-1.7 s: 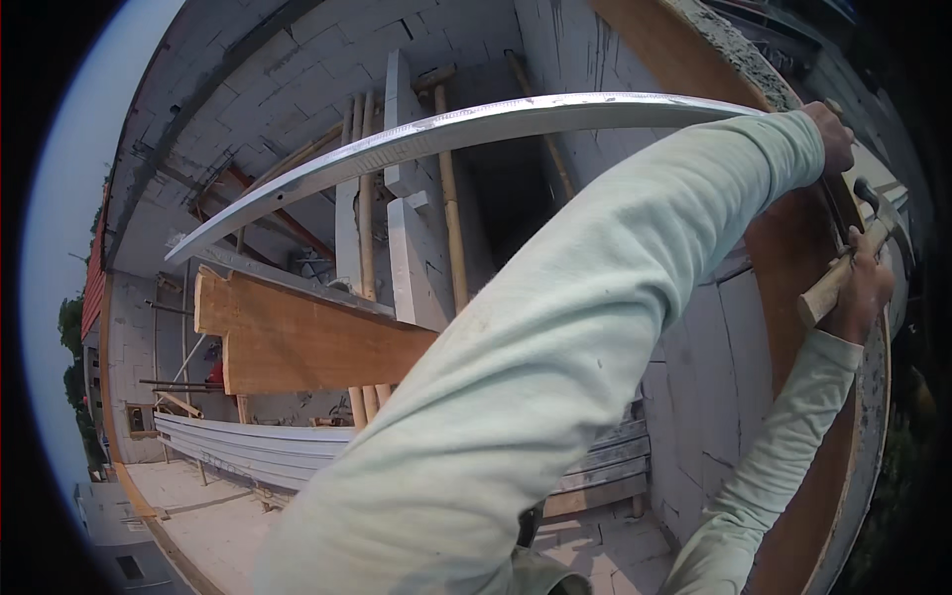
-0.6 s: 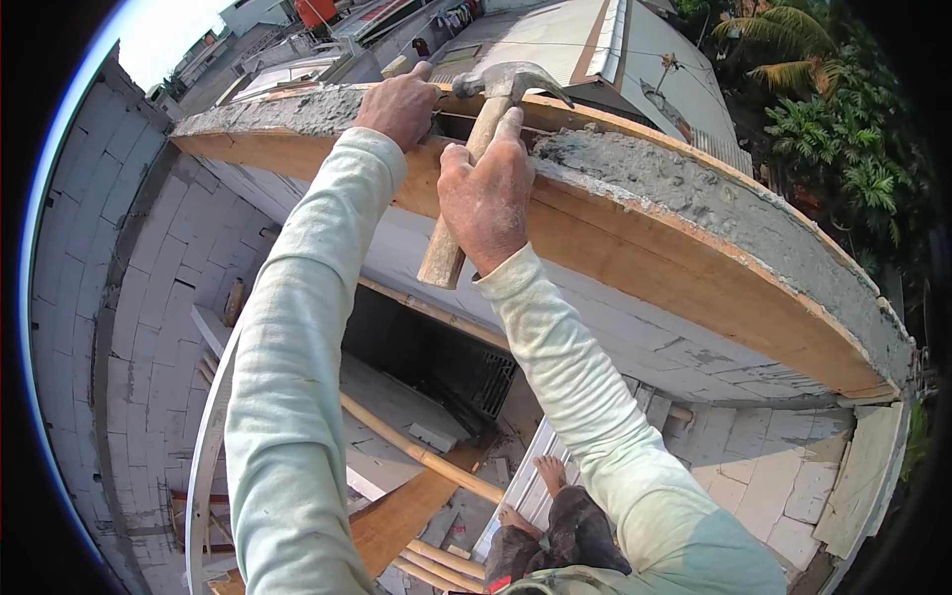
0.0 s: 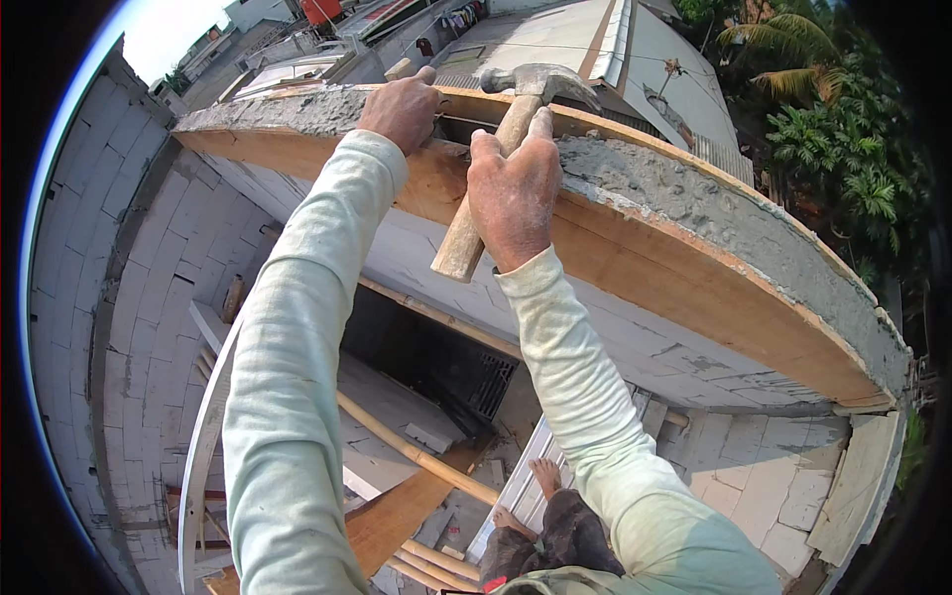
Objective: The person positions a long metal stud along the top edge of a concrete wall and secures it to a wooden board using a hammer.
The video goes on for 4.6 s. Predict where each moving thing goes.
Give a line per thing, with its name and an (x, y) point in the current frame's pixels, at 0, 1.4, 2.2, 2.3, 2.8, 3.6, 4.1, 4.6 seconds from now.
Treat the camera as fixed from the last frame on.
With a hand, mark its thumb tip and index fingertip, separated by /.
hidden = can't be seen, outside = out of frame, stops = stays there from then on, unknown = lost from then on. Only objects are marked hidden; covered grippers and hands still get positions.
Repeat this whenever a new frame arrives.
claw hammer with wooden handle: (503, 149) (468, 158) (504, 198) (505, 198) (508, 201) (437, 186) (480, 181) (474, 162)
long silver metal stud: (222, 375) (224, 369) (209, 441) (210, 443) (204, 426) (201, 443) (198, 436) (203, 427)
left hand: (430, 104)/(426, 98) (418, 107)/(423, 101) (393, 136)/(413, 109) (385, 134)/(396, 112) (385, 142)/(366, 159) stops
right hand: (486, 139)/(539, 112) (450, 152)/(499, 131) (492, 192)/(534, 156) (490, 195)/(539, 155) (482, 231)/(523, 186) (411, 225)/(462, 179) (441, 229)/(497, 179) (446, 182)/(495, 150)

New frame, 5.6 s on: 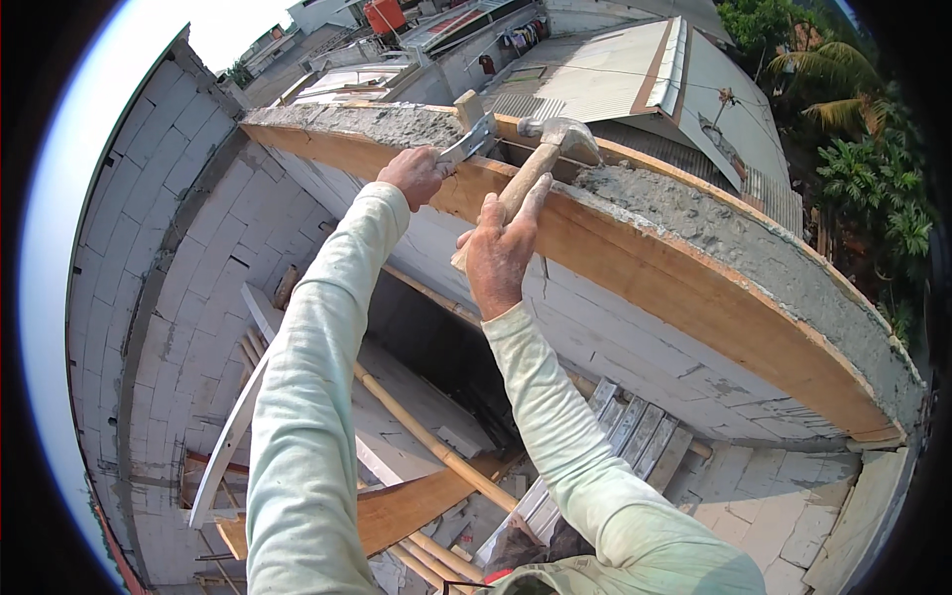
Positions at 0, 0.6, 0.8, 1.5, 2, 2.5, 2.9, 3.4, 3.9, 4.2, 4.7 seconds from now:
claw hammer with wooden handle: (524, 178) (552, 160) (513, 172) (511, 174) (589, 257) (607, 387) (557, 410) (530, 471) (571, 504) (589, 494) (597, 502)
long silver metal stud: (257, 375) (269, 366) (276, 359) (290, 350) (291, 343) (277, 369) (272, 371) (272, 371) (259, 373) (260, 373) (251, 387)
left hand: (449, 160)/(433, 175) (447, 161)/(430, 175) (450, 163)/(439, 171) (449, 161)/(437, 172) (438, 183)/(423, 171) (340, 287)/(316, 266) outside (196, 537)/(194, 523) (191, 512)/(187, 491) (191, 506)/(188, 486) (193, 502)/(190, 494)
right hand: (484, 193)/(529, 175) (527, 171)/(566, 153) (509, 177)/(543, 157) (488, 181)/(522, 159) (562, 285)/(598, 238) (579, 424)/(618, 376) (542, 448)/(564, 403) (534, 489)/(535, 457) (560, 523)/(577, 490) (580, 515)/(598, 486) (583, 520)/(604, 493)

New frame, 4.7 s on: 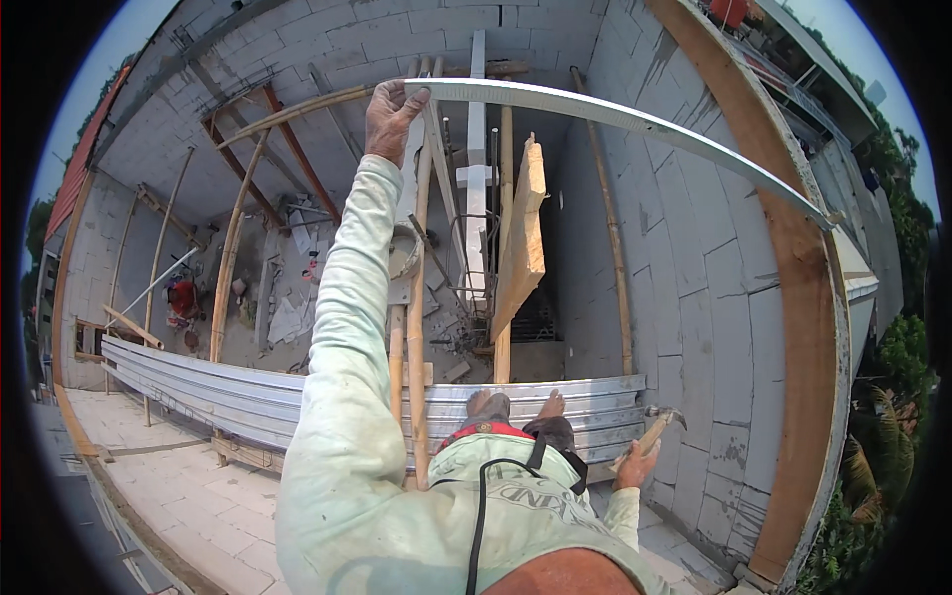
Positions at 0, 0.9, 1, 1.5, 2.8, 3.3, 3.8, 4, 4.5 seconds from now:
claw hammer with wooden handle: (650, 436) (626, 454) (621, 455) (618, 453) (606, 393) (540, 394) (515, 375) (505, 371) (443, 328)
long silver metal stud: (654, 128) (637, 116) (643, 111) (639, 122) (571, 110) stops
left hand: (424, 86)/(414, 78) (438, 86)/(428, 81) (437, 83)/(426, 80) (431, 93)/(425, 88) (437, 497)/(437, 495) (353, 477)/(353, 476) (397, 506)/(398, 506) (371, 477)/(372, 476) (266, 413)/(268, 414)
right hand: (634, 439)/(653, 435) (612, 456)/(630, 450) (608, 457)/(626, 451) (603, 459)/(620, 452) (609, 410)/(611, 400) (545, 406)/(551, 394) (523, 389)/(523, 369) (510, 386)/(514, 365) (446, 344)/(457, 323)

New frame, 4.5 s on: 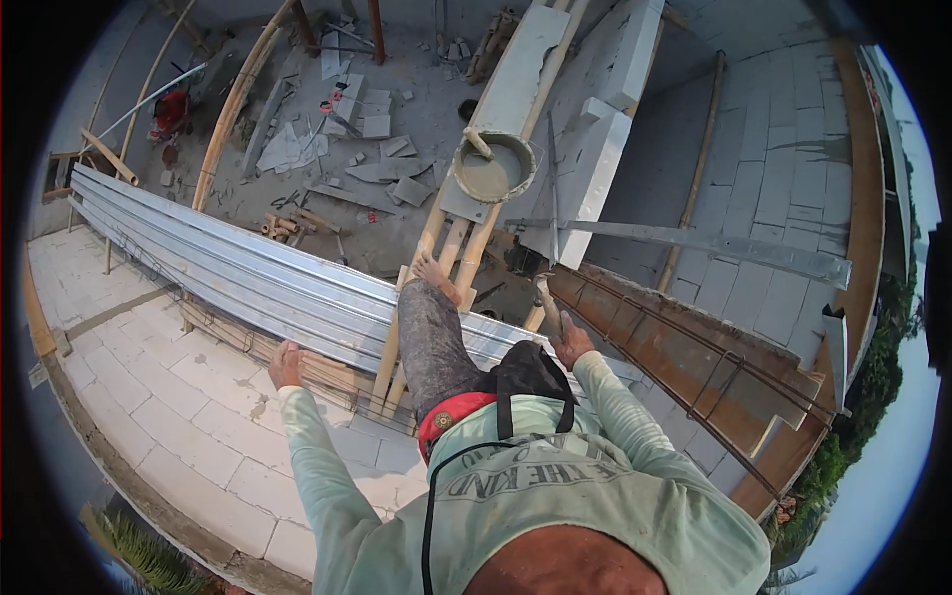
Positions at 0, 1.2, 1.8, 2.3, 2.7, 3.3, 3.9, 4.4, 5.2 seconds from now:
claw hammer with wooden handle: (552, 312) (624, 220) (620, 192) (623, 128) (647, 92) (693, 40) (696, 0) outside hidden
left hand: (289, 342)/(287, 337) (205, 362)/(205, 359) (204, 313)/(202, 311) outside outside outside outside unknown
right hand: (553, 337)/(565, 312) (612, 236)/(635, 221) (612, 199)/(621, 199) (617, 138)/(627, 138) (645, 100)/(653, 100) (693, 47)/(701, 49) (693, 3)/(703, 7) outside unknown

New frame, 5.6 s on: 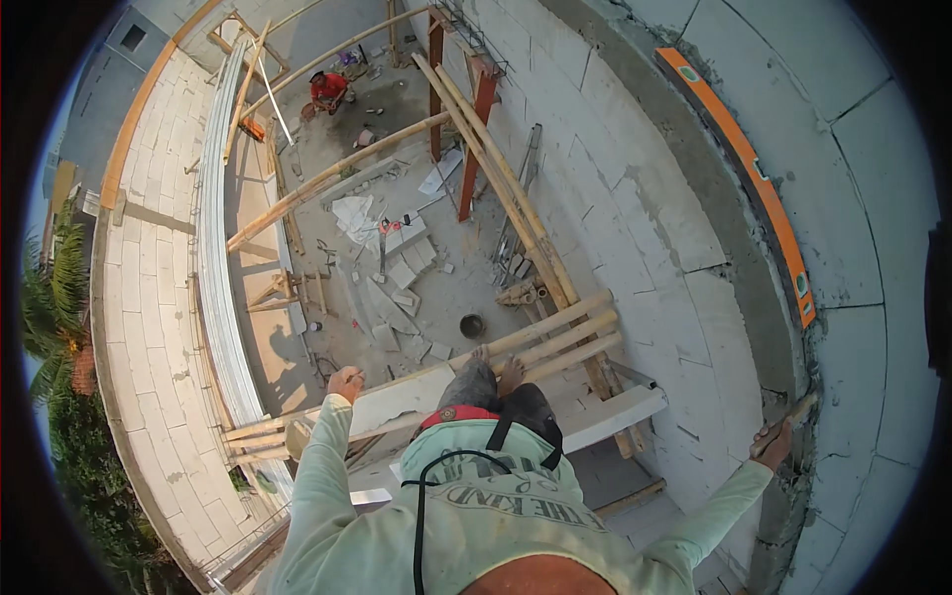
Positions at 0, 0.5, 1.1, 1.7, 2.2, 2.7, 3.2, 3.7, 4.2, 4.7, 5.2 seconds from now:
claw hammer with wooden handle: (785, 422) (813, 417) (781, 384) (728, 147) (632, 6) outside outside outside hidden hidden hidden
left hand: (361, 372)/(361, 370) (352, 385)/(351, 383) (326, 384)/(322, 380) (372, 441)/(369, 438) (457, 480)/(451, 481) (486, 499)/(480, 499) (492, 480)/(484, 483) (498, 488)/(492, 490) (489, 485)/(483, 488) (388, 529)/(385, 533) (392, 506)/(390, 509)
right hand: (789, 410)/(779, 417) (798, 394)/(794, 410) (752, 376)/(752, 382) (706, 162)/(725, 141) (631, 16)/(639, 11) (635, 8)/outside (630, 9)/(647, 2) (631, 11)/outside unknown

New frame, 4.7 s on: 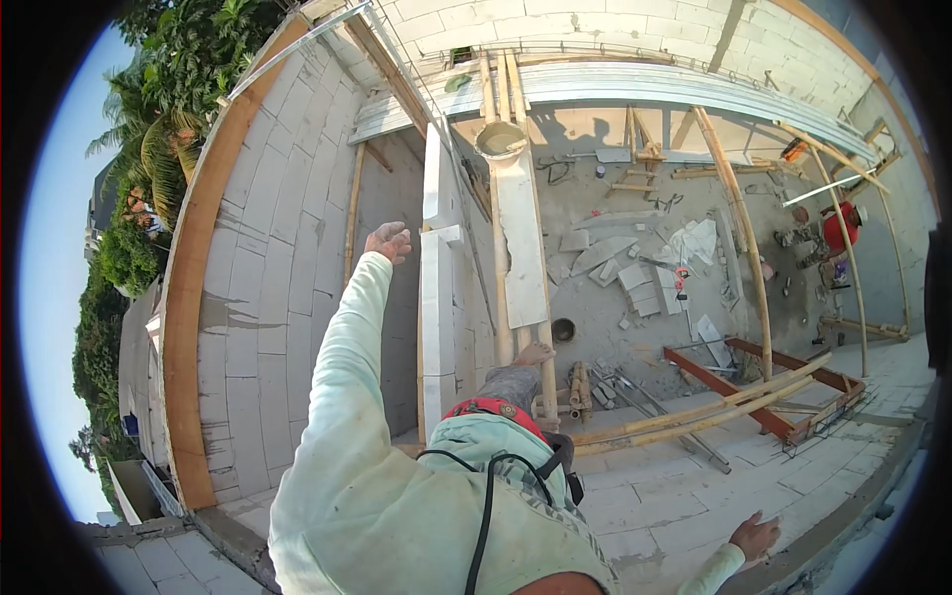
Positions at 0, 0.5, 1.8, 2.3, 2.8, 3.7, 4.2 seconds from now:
left hand: (406, 231)/(400, 222) (430, 240)/(424, 232) (468, 269)/(467, 257) (451, 318)/(449, 309) (530, 278)/(539, 259) (462, 346)/(462, 336) (479, 311)/(481, 299)
right hand: (760, 512)/(781, 514) (607, 476)/(626, 473) (579, 475)/(595, 477) (574, 479)/(589, 480) (587, 488)/(600, 489) (583, 481)/(597, 482) (545, 487)/(551, 492)

